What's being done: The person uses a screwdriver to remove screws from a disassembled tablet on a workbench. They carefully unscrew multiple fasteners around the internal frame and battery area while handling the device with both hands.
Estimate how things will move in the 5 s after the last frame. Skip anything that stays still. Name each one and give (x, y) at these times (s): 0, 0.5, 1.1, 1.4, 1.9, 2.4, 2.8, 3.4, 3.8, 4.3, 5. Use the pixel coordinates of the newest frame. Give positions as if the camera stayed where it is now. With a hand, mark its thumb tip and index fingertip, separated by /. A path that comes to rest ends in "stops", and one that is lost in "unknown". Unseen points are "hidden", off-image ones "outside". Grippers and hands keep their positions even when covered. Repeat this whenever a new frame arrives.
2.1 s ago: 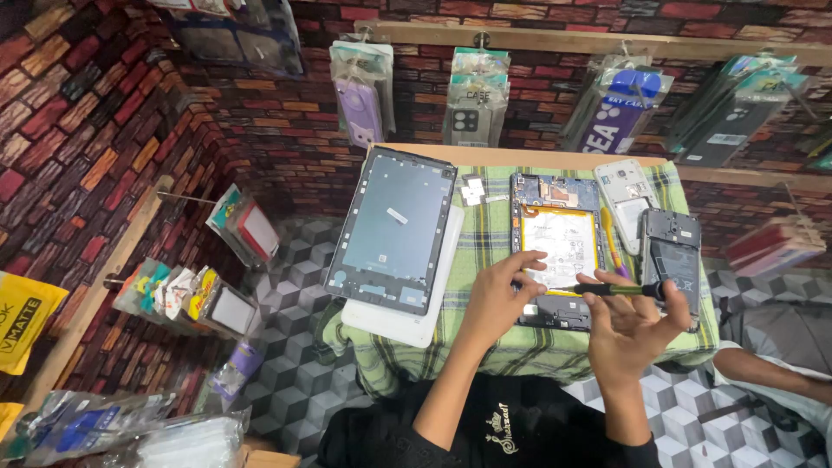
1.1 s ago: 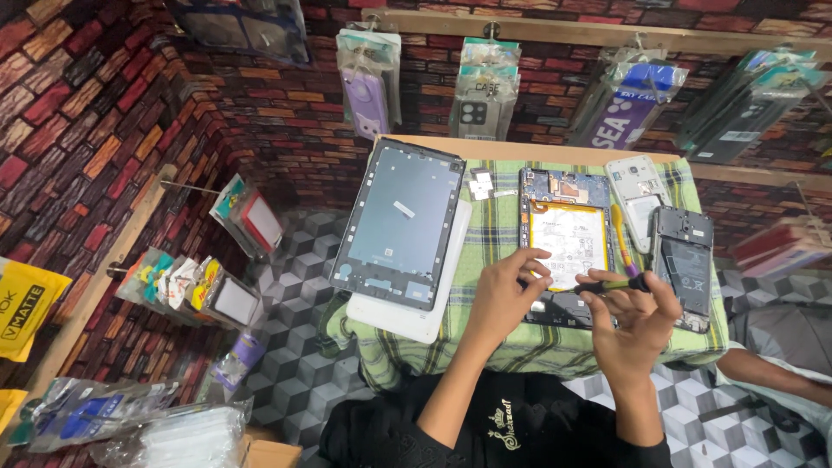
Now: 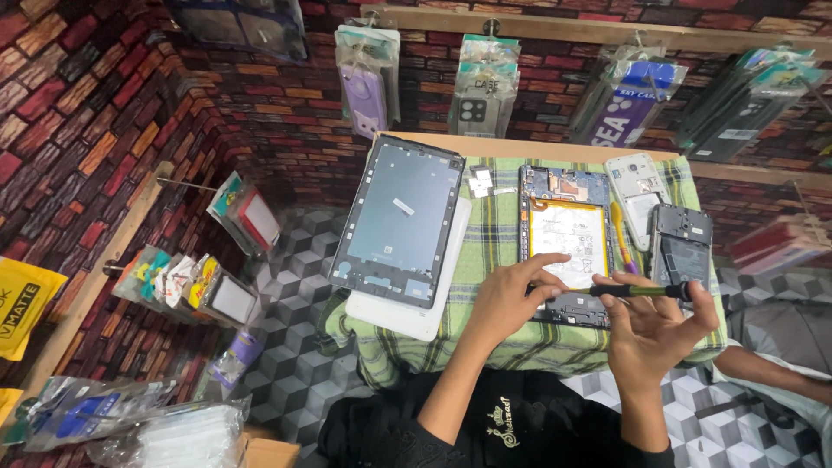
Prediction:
black and green precision screwdriver: (630, 290) (628, 288) (623, 292) (626, 293) (623, 294) (626, 304) (624, 305) (614, 298) stops
left hand: (560, 292)/(567, 260) (558, 294)/(565, 259) (560, 293)/(565, 263) (560, 295)/(566, 266) (559, 297)/(569, 277) (555, 284)/(563, 276) stops
right hand: (608, 296)/(681, 281) (604, 296)/(679, 278) (603, 298)/(672, 279) (605, 299)/(679, 284) (604, 300)/(673, 283) (611, 310)/(670, 294) (609, 311)/(667, 292) (608, 307)/(649, 282) stops

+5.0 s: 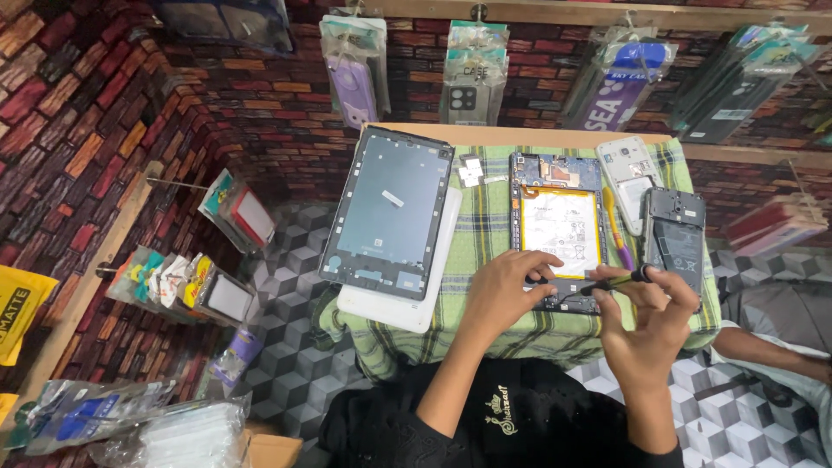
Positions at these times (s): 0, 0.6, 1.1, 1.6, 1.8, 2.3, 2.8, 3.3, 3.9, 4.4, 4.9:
black and green precision screwdriver: (610, 282) (611, 278) (616, 290) (609, 283) (599, 285) (590, 285) (609, 282) (602, 276) (606, 286) (608, 287) (633, 291)
small dark screw holder: (532, 281) (531, 281) (476, 274) (416, 267) (417, 266) (405, 269) (395, 261) (392, 252) (398, 256) (507, 264) (512, 271)
left hand: (555, 292)/(558, 267) (554, 290)/(558, 267) (548, 282)/(554, 266) (412, 271)/(418, 257) (415, 269)/(421, 258) (413, 267)/(414, 262) (410, 251)/(403, 248) (410, 247)/(400, 247) (420, 246)/(412, 242) (536, 260)/(530, 251) (544, 270)/(536, 260)
right hand: (597, 291)/(648, 269) (591, 293)/(644, 264) (586, 289)/(659, 282) (589, 293)/(636, 276) (584, 296)/(620, 280) (573, 296)/(609, 281) (586, 288)/(646, 275) (582, 285)/(637, 264) (588, 296)/(642, 278) (579, 295)/(645, 280) (597, 290)/(682, 297)

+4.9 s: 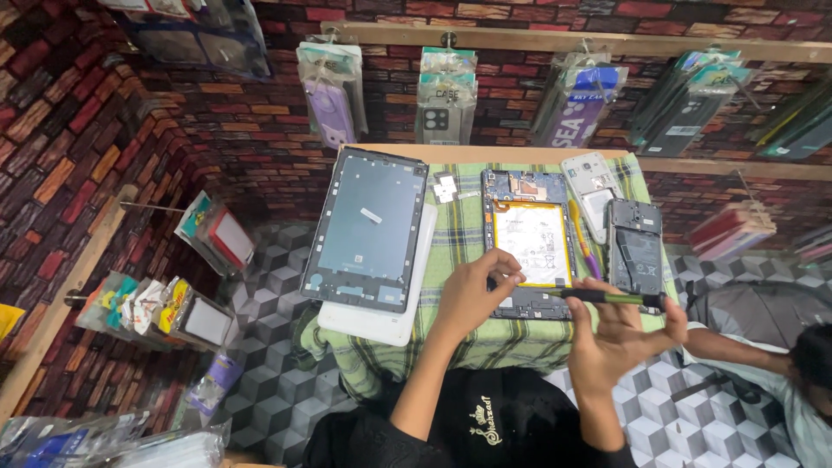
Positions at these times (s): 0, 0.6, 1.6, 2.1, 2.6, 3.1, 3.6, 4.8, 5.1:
black and green precision screwdriver: (605, 296) (595, 281) (595, 281) (595, 282) (596, 282) (598, 282) (596, 285) (604, 288) (606, 288)
left hand: (521, 280)/(514, 270) (515, 276)/(508, 256) (517, 277)/(511, 254) (518, 277)/(510, 253) (518, 280)/(510, 248) (515, 280)/(509, 240) (518, 280)/(511, 241) (519, 279)/(509, 242) (520, 281)/(528, 271)
right hand: (572, 297)/(649, 300) (567, 281)/(645, 282) (566, 282)/(645, 283) (566, 284)/(647, 284) (567, 283)/(647, 284) (569, 283)/(649, 284) (568, 286)/(647, 288) (578, 287)/(655, 292) (581, 287)/(659, 293)

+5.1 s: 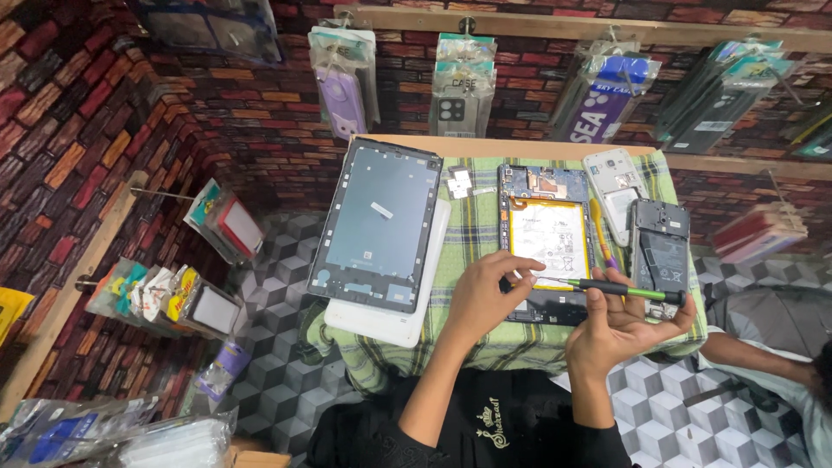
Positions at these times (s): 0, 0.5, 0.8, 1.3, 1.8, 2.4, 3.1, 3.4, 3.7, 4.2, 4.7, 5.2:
black and green precision screwdriver: (623, 290) (622, 290) (621, 290) (620, 290) (615, 295) (624, 307) (598, 316) (591, 312) (591, 304) stops
right hand: (596, 288)/(679, 298) (592, 288)/(677, 298) (592, 288)/(675, 297) (591, 290)/(674, 298) (584, 292)/(666, 304) (594, 314)/(681, 302) (579, 325)/(636, 308) (580, 321)/(628, 302) (582, 317)/(624, 294) (572, 309)/(625, 291) (568, 316)/(618, 292) (565, 317)/(633, 291)

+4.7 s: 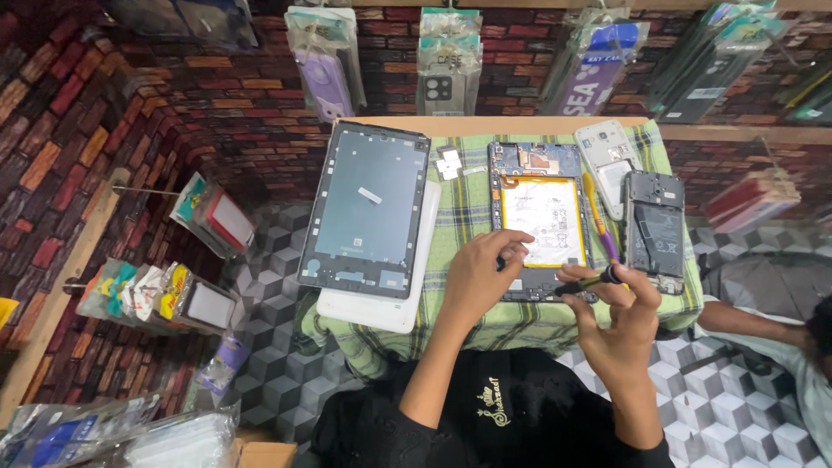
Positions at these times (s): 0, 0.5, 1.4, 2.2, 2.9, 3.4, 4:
black and green precision screwdriver: (582, 283) (588, 281) (584, 280) (636, 241) (604, 238) stops
right hand: (565, 294)/(614, 268) (562, 296)/(629, 266) (566, 291)/(621, 263) (605, 247)/(694, 229) (579, 247)/(656, 221) stops

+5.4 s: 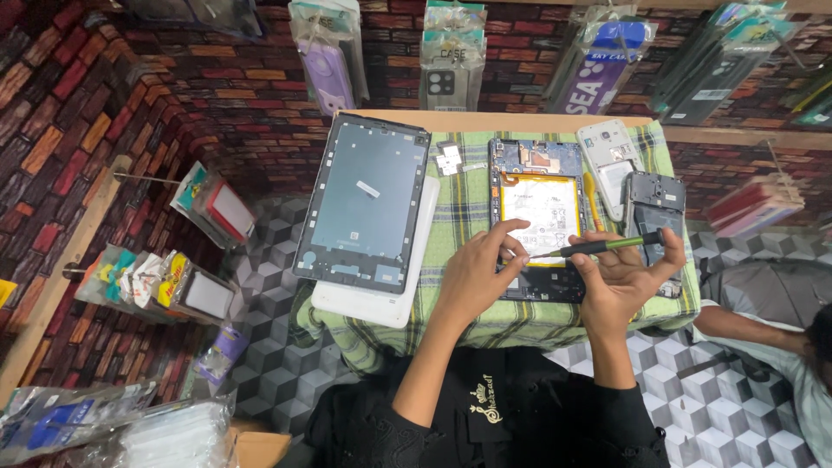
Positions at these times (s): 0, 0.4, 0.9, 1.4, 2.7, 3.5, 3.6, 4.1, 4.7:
black and green precision screwdriver: (605, 244) (610, 245) (607, 246) (607, 247) (637, 272) (631, 268) (631, 269) (631, 264) (617, 264)
right hand: (577, 254)/(656, 231) (581, 253)/(662, 235) (579, 255)/(660, 238) (579, 257)/(660, 237) (621, 280)/(685, 257) (618, 278)/(669, 255) (613, 275)/(676, 260) (625, 267)/(672, 251) (610, 271)/(658, 242)

